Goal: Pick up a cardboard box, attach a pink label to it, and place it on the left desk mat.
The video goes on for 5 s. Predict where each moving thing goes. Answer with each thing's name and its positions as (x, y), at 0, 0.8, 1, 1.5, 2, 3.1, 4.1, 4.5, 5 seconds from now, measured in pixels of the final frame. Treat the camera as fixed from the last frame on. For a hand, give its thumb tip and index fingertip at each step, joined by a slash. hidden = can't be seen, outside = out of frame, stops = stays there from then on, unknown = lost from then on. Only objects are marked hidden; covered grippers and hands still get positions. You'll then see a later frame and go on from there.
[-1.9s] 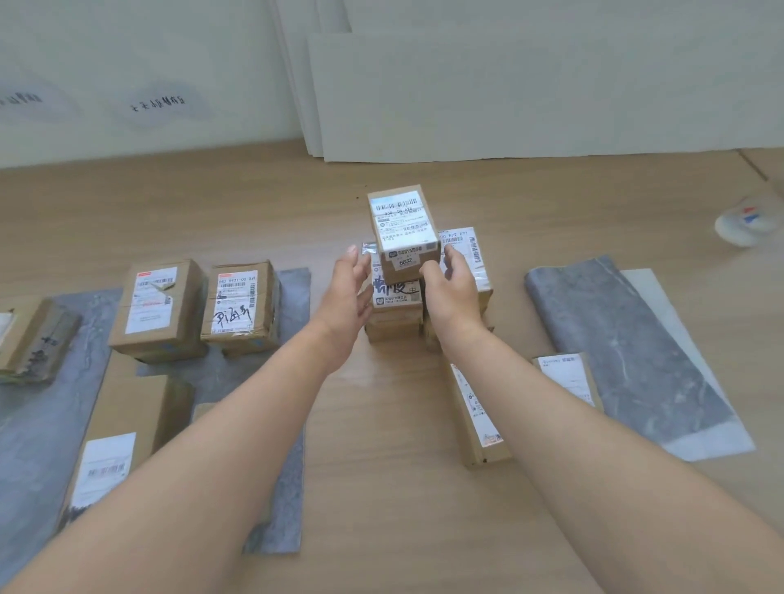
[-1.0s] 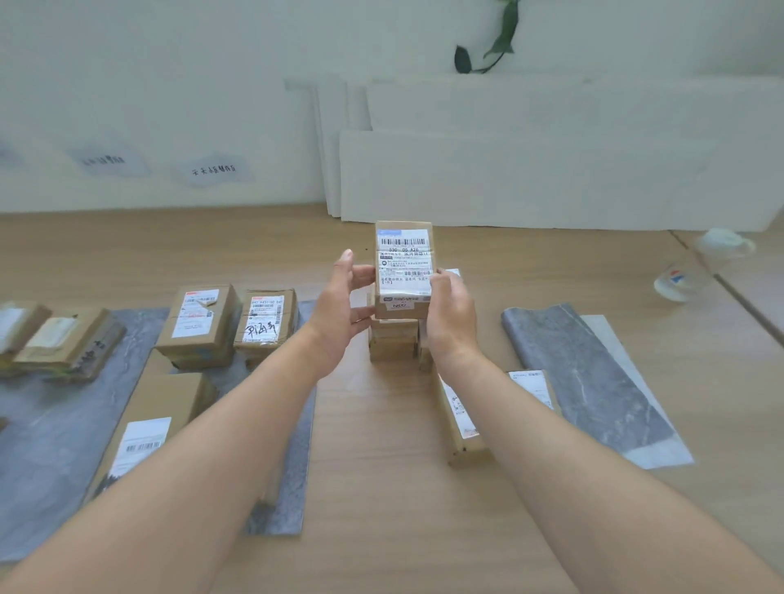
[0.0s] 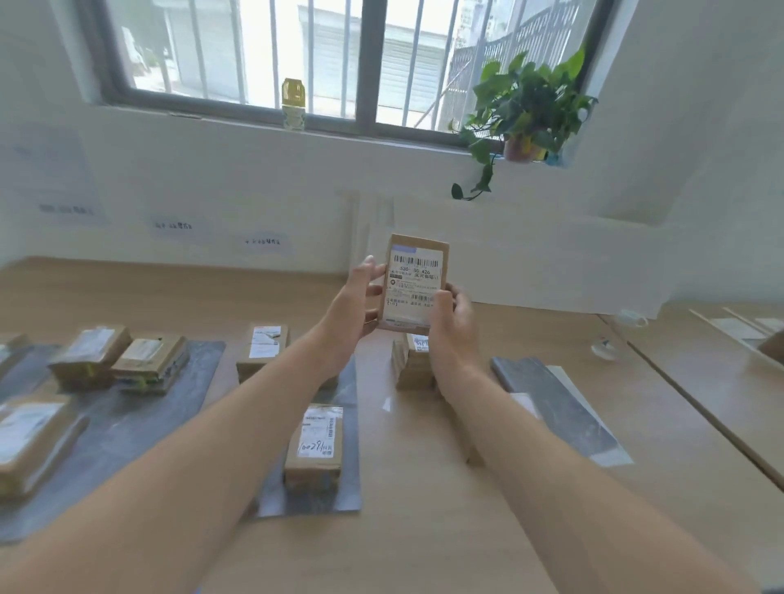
small cardboard box with blue-cornered shipping label: (413, 284) (300, 383) (229, 421) outside outside outside stops
pink sticky label: hidden (161, 573) (161, 573) (161, 573) (161, 573) (161, 573) (161, 573) (138, 589) (155, 526)
left hand: (371, 262)/(396, 271) (230, 368)/(274, 370) (132, 411)/(195, 411) outside outside outside outside outside/(103, 593) outside/(112, 593)
right hand: (435, 294)/(429, 289) (310, 403)/(314, 378) (241, 450)/(242, 422) (25, 483)/(32, 463) outside outside/(72, 586) (124, 591)/(123, 576) (119, 572)/(126, 568) (145, 520)/(140, 525)

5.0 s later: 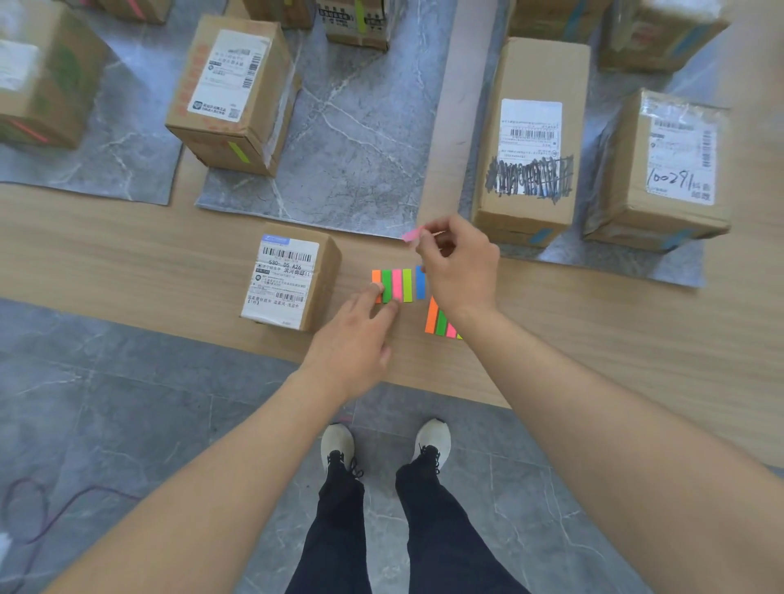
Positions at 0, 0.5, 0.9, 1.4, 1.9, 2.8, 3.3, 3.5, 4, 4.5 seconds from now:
small cardboard box with blue-cornered shipping label: (289, 279) (289, 279) (289, 279) (289, 279) (288, 281) (282, 290) (208, 245) (60, 175) hidden outside
pink sticky label: (412, 236) (339, 251) (266, 286) (277, 343) (301, 341) (294, 335) (230, 312) (93, 282) hidden outside
left hand: (381, 343)/(392, 300) (333, 245)/(337, 262) (259, 286)/(261, 296) (268, 342)/(269, 354) (288, 344)/(293, 350) (200, 296)/(249, 291) (41, 243)/(126, 251) outside unknown
right hand: (425, 235)/(421, 240) (361, 267)/(358, 262) (328, 301)/(309, 276) (324, 348)/(296, 301) (300, 335)/(301, 312) (299, 300)/(312, 284) (216, 251)/(210, 242) (25, 153)/(28, 168) unknown

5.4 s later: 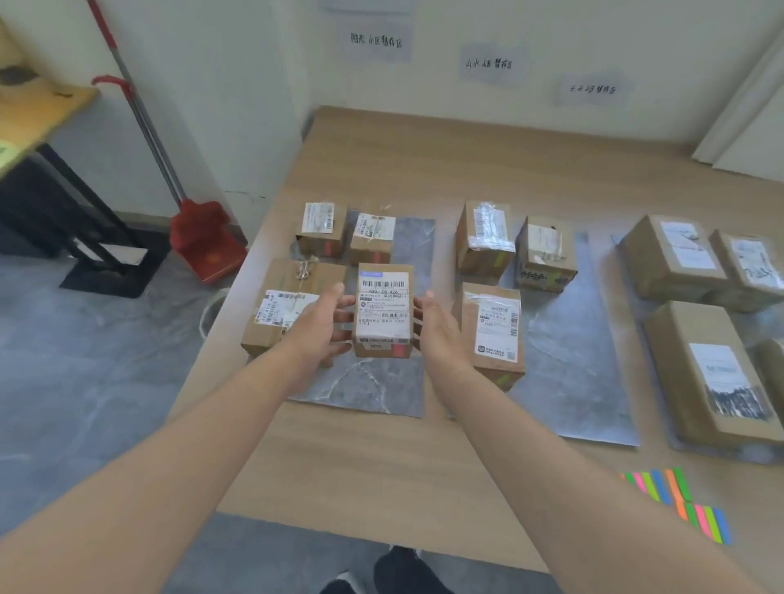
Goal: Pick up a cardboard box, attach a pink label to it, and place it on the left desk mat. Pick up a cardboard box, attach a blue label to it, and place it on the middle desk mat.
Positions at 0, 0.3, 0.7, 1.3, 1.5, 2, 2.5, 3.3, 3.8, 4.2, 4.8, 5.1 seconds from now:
small cardboard box with blue-cornered shipping label: (383, 311) (379, 312) (374, 313) (372, 327) stops
pink sticky label: (398, 349) (391, 347) (384, 348) (381, 358) (381, 358) (381, 358) (381, 358) hidden hidden hidden hidden hidden
left hand: (341, 285)/(365, 302) (346, 288)/(364, 302) (354, 282)/(364, 299) (345, 272)/(355, 292) (336, 249)/(349, 267) (326, 108)/(352, 147) (441, 103)/(440, 135) outside outside outside outside outside
right hand: (428, 295)/(403, 304) (417, 298)/(395, 309) (407, 301)/(386, 309) (404, 293)/(399, 302) (401, 271)/(393, 279) (450, 149)/(428, 162) (699, 169)/(596, 164) unknown

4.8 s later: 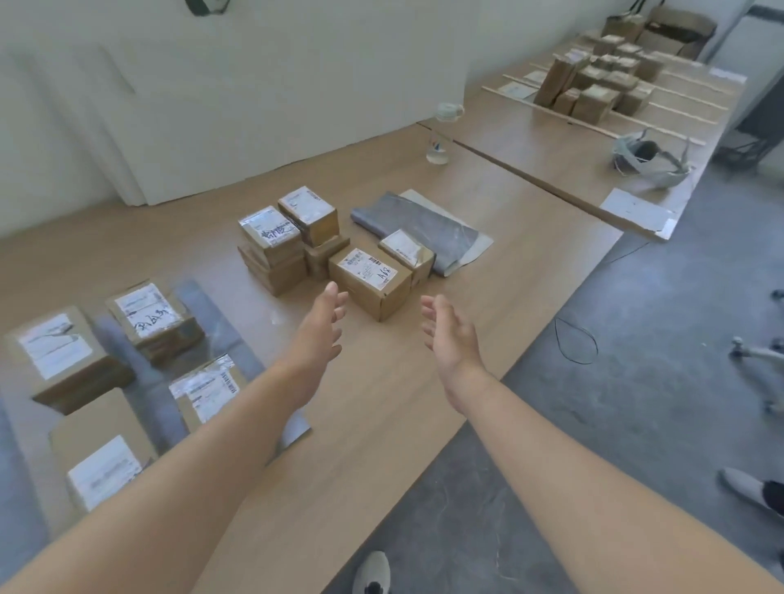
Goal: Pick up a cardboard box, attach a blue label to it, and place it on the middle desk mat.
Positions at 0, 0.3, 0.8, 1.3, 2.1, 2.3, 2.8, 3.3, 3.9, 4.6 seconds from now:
cardboard box marked A68: (370, 280) (370, 280) (370, 280) (366, 279) (359, 261) (353, 240) (300, 197) (111, 265) outside outside
left hand: (332, 286)/(348, 293) (343, 253)/(358, 265) (345, 257)/(356, 267) (347, 256)/(360, 264) (329, 241)/(349, 254) (321, 220)/(346, 232) (241, 172)/(285, 193) outside/(19, 298) outside unknown
right hand: (438, 299)/(418, 299) (431, 253)/(413, 257) (407, 239)/(396, 243) (387, 242)/(382, 248) (385, 225)/(386, 238) (384, 203)/(380, 216) (347, 150)/(341, 169) (150, 217)/(168, 242) outside outside

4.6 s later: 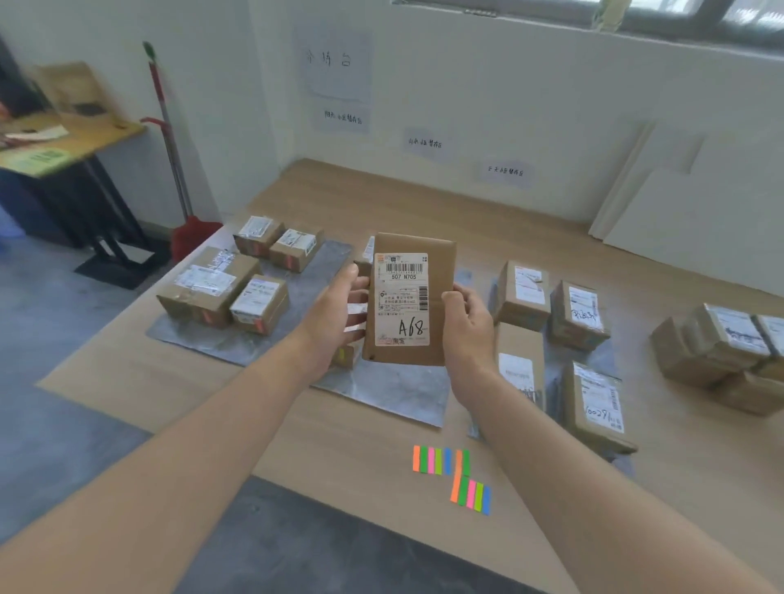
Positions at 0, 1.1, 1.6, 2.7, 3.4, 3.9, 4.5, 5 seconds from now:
cardboard box marked A68: (410, 299) (351, 429) (355, 435) stops
blue sticky label: (447, 462) (447, 462) (447, 462) (447, 462) (447, 462) (447, 462) (448, 459) (463, 429)
left hand: (355, 264)/(378, 283) (314, 389)/(325, 405) (320, 402)/(333, 417) (421, 417)/(438, 427) (423, 439)/(443, 451) (431, 485)/(433, 481) (432, 496)/(440, 474) (435, 494)/(442, 471)
right hand: (448, 296)/(441, 286) (382, 433)/(369, 443) (376, 446)/(363, 433) (456, 481)/(447, 459) (446, 472)/(448, 462) (451, 458)/(449, 458) (454, 459)/(453, 460) (477, 434)/(475, 435)

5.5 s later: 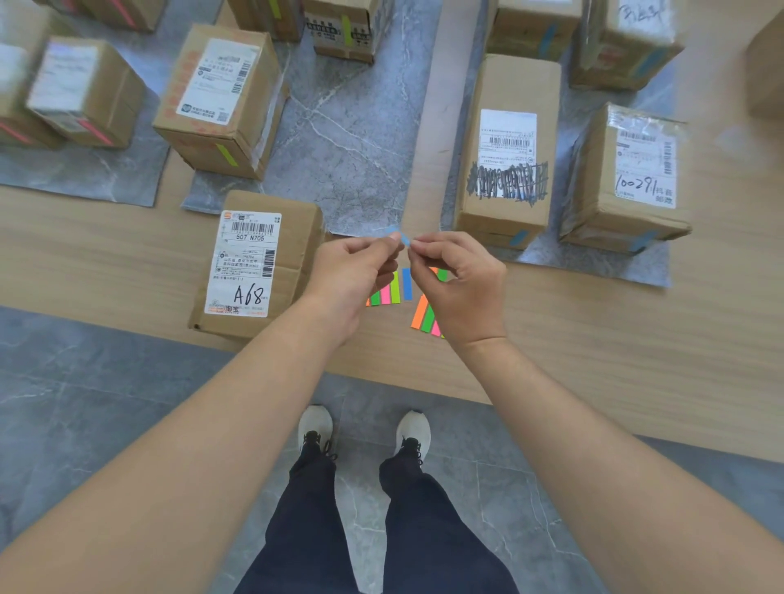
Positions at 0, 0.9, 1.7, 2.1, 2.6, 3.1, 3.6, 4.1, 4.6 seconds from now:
cardboard box marked A68: (255, 265) (255, 265) (249, 276) (247, 282) (230, 298) (208, 276) outside hidden hidden
blue sticky label: (403, 239) (242, 327) (258, 362) (257, 356) (246, 353) (231, 348) outside hidden (619, 101)
left hand: (398, 236)/(400, 247) (235, 321)/(235, 334) (250, 353)/(256, 370) (239, 364)/(239, 386) (150, 329)/(190, 311) (108, 280)/(172, 294) outside unknown
right hand: (421, 251)/(419, 247) (326, 345)/(302, 305) (268, 347)/(275, 354) (271, 345)/(272, 347) (240, 344)/(280, 322) (261, 299)/(244, 302) outside/(27, 183) unknown

